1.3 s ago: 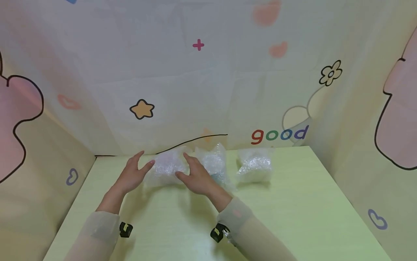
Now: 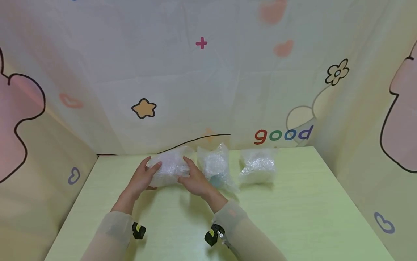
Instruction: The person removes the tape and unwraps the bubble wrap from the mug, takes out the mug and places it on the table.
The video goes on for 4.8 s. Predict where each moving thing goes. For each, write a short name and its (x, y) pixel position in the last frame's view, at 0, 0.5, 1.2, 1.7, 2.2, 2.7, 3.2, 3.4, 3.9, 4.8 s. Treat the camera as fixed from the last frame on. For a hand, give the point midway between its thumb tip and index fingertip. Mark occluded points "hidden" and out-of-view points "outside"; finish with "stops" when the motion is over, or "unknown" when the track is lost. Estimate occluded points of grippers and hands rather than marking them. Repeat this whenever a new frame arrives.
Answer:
bubble-wrapped pale pink mug: (169, 168) (168, 168) (168, 169) (167, 169) (166, 170) (167, 173) (167, 176) (167, 178) (167, 183) (170, 192)
left hand: (162, 157) (162, 157) (163, 157) (162, 157) (159, 158) (160, 162) (160, 168) (159, 171) (158, 176) (160, 185)
right hand: (185, 164) (185, 165) (185, 166) (185, 166) (184, 166) (185, 167) (185, 170) (185, 172) (186, 174) (189, 182)

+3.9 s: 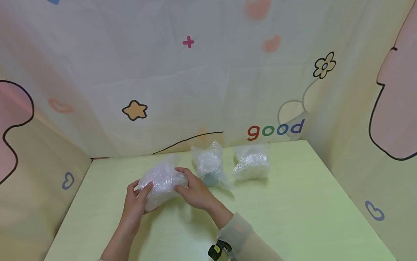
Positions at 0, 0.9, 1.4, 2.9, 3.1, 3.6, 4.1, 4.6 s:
bubble-wrapped pale pink mug: (161, 183) (164, 192) (167, 197) (178, 214) (180, 214) (187, 217) (192, 218) (198, 218)
left hand: (152, 177) (154, 186) (156, 191) (164, 206) (161, 206) (170, 211) (176, 216) (185, 221)
right hand: (180, 173) (183, 182) (186, 188) (198, 195) (200, 195) (204, 196) (207, 194) (211, 188)

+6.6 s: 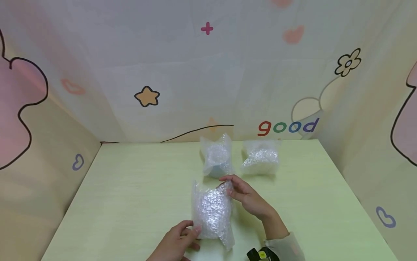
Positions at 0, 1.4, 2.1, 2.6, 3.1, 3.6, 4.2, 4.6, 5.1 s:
left hand: (202, 219) (205, 206) (223, 207) (226, 207) (228, 207) (231, 207) (228, 204) stops
right hand: (224, 182) (234, 183) (238, 195) (234, 203) (232, 204) (232, 204) (235, 201) stops

